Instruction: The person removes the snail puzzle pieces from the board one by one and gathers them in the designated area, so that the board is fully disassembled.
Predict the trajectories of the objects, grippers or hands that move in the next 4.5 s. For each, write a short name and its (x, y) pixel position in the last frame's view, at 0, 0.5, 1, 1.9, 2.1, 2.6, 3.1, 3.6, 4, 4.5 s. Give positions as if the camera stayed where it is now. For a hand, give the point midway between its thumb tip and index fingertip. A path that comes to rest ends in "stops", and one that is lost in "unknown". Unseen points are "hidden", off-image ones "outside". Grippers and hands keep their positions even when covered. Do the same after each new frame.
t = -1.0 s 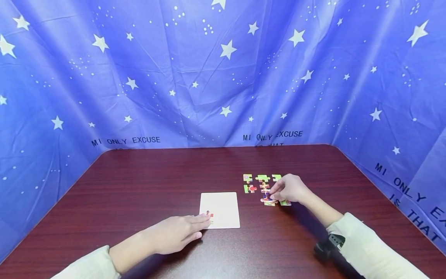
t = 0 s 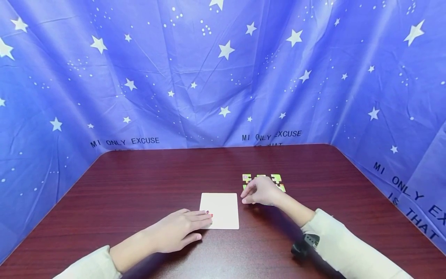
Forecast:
green and red corner puzzle piece: (208, 218) (208, 218) (208, 218) (208, 218) (208, 219) (209, 217) (208, 215) (207, 218) (210, 216) (233, 207)
left hand: (210, 230) (205, 215) (209, 207) stops
right hand: (247, 201) (232, 208) (222, 213) (215, 217) (213, 219) (212, 216) (211, 214) (211, 213) (214, 210) (238, 202)

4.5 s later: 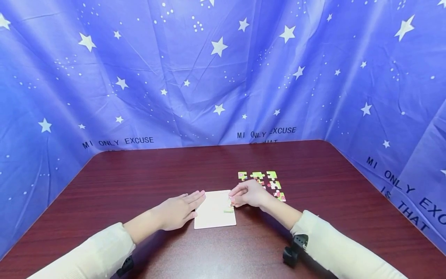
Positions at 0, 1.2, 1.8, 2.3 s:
green and red corner puzzle piece: (229, 205) (246, 198) stops
right hand: (234, 200) (252, 193) (256, 192) (264, 198)

